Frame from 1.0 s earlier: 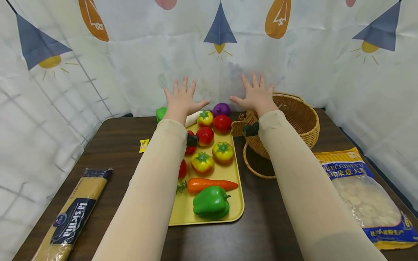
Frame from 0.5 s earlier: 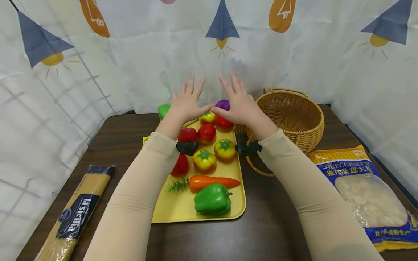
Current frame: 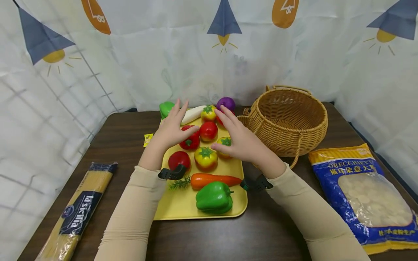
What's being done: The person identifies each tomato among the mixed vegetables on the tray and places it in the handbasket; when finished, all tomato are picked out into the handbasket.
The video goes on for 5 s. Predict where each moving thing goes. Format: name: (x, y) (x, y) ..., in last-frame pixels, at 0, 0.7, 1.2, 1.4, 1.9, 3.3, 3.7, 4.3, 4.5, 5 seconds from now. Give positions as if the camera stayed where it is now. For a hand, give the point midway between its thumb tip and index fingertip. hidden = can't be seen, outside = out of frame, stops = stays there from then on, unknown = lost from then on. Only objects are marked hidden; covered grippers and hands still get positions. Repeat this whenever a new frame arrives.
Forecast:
left hand: (186, 113) (150, 151) (144, 160) (143, 163) (141, 166) stops
right hand: (206, 127) (203, 156) (203, 161) (206, 159) (213, 152) (221, 147) (218, 149) stops

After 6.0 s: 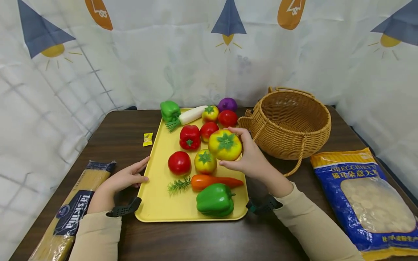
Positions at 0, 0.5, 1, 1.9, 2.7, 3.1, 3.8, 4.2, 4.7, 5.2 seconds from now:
yellow-red tomato with green stem: (225, 146) (269, 106) (290, 104) (288, 109) (287, 116) (287, 121) stops
right hand: (219, 146) (264, 106) (288, 101) (287, 106) (283, 110) (283, 109) (283, 112) (248, 135) (205, 150) (198, 156)

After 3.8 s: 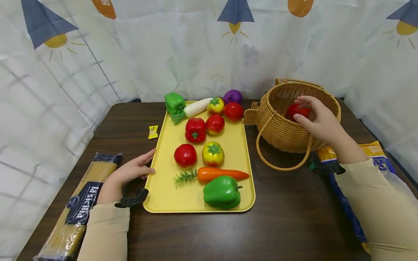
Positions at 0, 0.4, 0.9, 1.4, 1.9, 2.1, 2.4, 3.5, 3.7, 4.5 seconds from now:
yellow-red tomato with green stem: (213, 154) (213, 154) (213, 154) (213, 154) (213, 155) (212, 155) (213, 154) (215, 144) (215, 142) (242, 117)
right hand: (292, 105) (257, 128) (212, 144) (205, 149) (202, 153) (202, 154) (203, 153) (206, 145) (208, 142) (237, 118)

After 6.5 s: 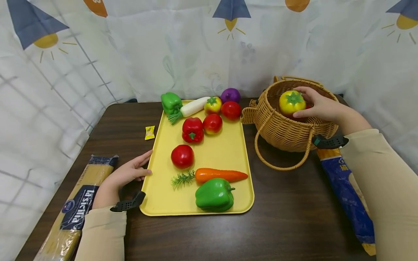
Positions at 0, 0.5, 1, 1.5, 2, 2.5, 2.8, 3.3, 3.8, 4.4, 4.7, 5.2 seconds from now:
yellow-red tomato with green stem: (292, 104) hidden hidden hidden hidden hidden (285, 117) stops
right hand: (290, 99) (292, 94) (289, 96) (272, 100) (223, 114) (183, 131) (171, 140) (170, 150) (171, 156) (173, 157) (173, 158) (172, 150)

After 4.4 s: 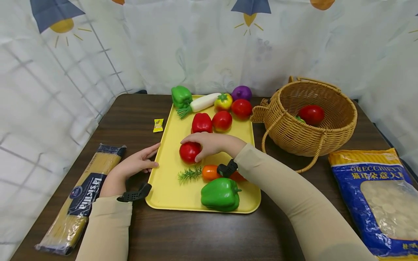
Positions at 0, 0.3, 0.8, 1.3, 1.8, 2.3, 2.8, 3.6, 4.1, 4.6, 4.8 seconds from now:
yellow-red tomato with green stem: (190, 152) (190, 152) (190, 147) (198, 138) (206, 137) (212, 134) (217, 134) (219, 137) (216, 139) (240, 122) (263, 111)
right hand: (181, 153) (181, 153) (181, 145) (190, 137) (200, 135) (206, 132) (212, 134) (208, 136) (210, 137) (233, 121) (255, 110)

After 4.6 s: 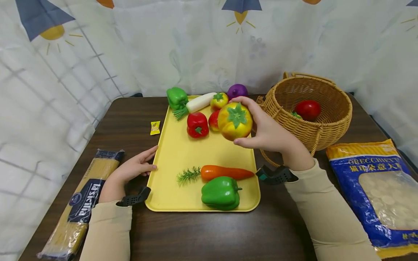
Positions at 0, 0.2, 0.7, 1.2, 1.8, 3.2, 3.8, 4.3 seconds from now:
yellow-red tomato with green stem: (234, 121) (257, 109) (301, 91) (309, 96) (304, 103) (309, 120) stops
right hand: (227, 121) (249, 108) (294, 91) (304, 92) (300, 98) (297, 102) (290, 100) (218, 105)

